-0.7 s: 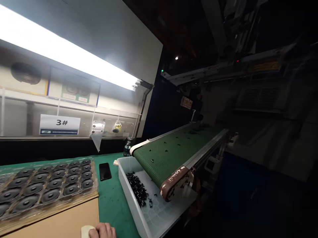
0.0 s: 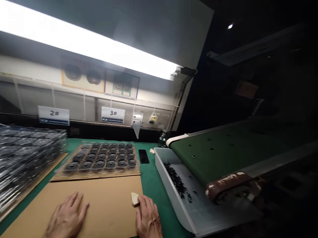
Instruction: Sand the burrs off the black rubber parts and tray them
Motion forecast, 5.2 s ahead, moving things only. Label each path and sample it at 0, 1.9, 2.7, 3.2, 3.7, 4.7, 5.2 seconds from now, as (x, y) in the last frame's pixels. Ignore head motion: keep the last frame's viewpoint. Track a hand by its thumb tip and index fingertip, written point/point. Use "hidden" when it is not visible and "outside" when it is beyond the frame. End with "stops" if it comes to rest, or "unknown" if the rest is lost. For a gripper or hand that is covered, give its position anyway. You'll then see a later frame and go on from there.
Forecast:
cream wedge-shaped sanding sponge: (135, 198) (132, 196) (126, 186) stops
right hand: (142, 210)/(137, 198) (140, 198)/(140, 192) (139, 151)/(144, 150) (139, 150)/(145, 151) (139, 150)/(145, 149) stops

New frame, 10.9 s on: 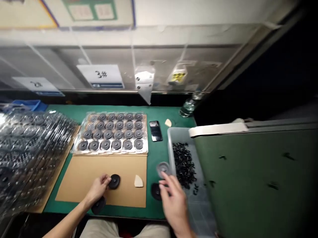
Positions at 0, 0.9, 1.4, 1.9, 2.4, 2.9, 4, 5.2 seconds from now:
cream wedge-shaped sanding sponge: (139, 181) (139, 181) (139, 181) (138, 180) (126, 208) outside outside outside
black rubber disc: (98, 205) outside outside outside outside outside outside outside
black rubber disc: (114, 181) (103, 195) stops
black rubber disc: (157, 192) (115, 178) stops
black rubber disc: (163, 170) (119, 165) stops
left hand: (114, 175)/(109, 184) outside outside outside/(84, 235) outside outside outside outside
right hand: (148, 185)/(152, 173) outside outside (124, 202)/(130, 187) (120, 224)/(109, 220) outside outside outside

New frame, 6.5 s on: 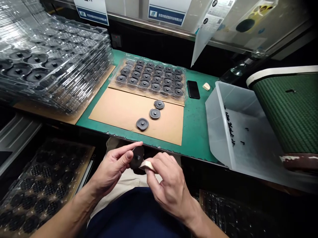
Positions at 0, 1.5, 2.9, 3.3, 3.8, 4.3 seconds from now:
cream wedge-shaped sanding sponge: (147, 165) (141, 163) (144, 152) (142, 159) (131, 169) (138, 159)
black rubber disc: (138, 159) (138, 168) (134, 160) (131, 153) (131, 172) (130, 152)
left hand: (134, 149)/(140, 142) (135, 149)/(147, 149) (129, 153)/(135, 145) (126, 153)/(129, 141) (129, 153)/(141, 159) (131, 162)/(127, 140)
right hand: (151, 167)/(148, 175) (152, 160)/(142, 156) (146, 156)/(140, 157) (142, 157)/(145, 165) (140, 166)/(130, 163) (140, 158)/(141, 165)

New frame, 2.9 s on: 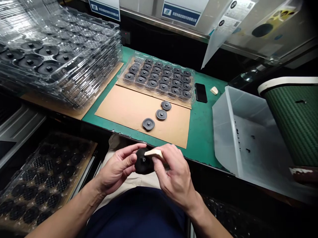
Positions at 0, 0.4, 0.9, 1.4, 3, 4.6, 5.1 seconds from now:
cream wedge-shaped sanding sponge: (155, 154) (152, 161) (141, 170) (149, 161) hidden (145, 187) (131, 170)
black rubber disc: (144, 161) (140, 153) (139, 172) (140, 152) (159, 182) (133, 173) (97, 165)
left hand: (139, 154)/(143, 146) (136, 153)/(138, 141) (138, 153)/(150, 160) (141, 163)/(137, 140) unknown
right hand: (156, 158)/(151, 159) (152, 159)/(155, 167) (151, 168)/(140, 164) (151, 160)/(151, 167) (165, 186)/(155, 193) (141, 167)/(138, 179) (128, 163)/(130, 160)

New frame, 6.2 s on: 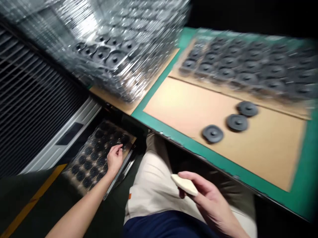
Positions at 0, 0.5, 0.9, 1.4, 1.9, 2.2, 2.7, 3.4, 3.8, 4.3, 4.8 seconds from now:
cream wedge-shaped sanding sponge: (184, 184) (270, 221) outside (266, 221) (268, 228) (271, 227) (268, 228) outside outside outside (284, 228)
black rubber disc: (213, 134) (214, 137) (211, 156) (220, 205) (218, 210) (200, 189) (204, 190) (208, 196) (206, 196) (206, 196) (205, 189)
left hand: (124, 147)/(124, 145) (228, 151)/(245, 135) (246, 158)/(232, 153) (243, 222)/(233, 187) outside/(231, 196) (227, 212)/(213, 179) (219, 203)/(217, 176) outside/(223, 183) (236, 235)/(220, 184) (235, 232)/(218, 181) (240, 228)/(216, 177)
right hand: (188, 186)/(180, 175) (289, 235)/(256, 224) outside (273, 230)/(265, 228) outside/(258, 225) (285, 233)/(250, 214) (281, 233)/(255, 220) outside outside outside (282, 229)/(267, 207)

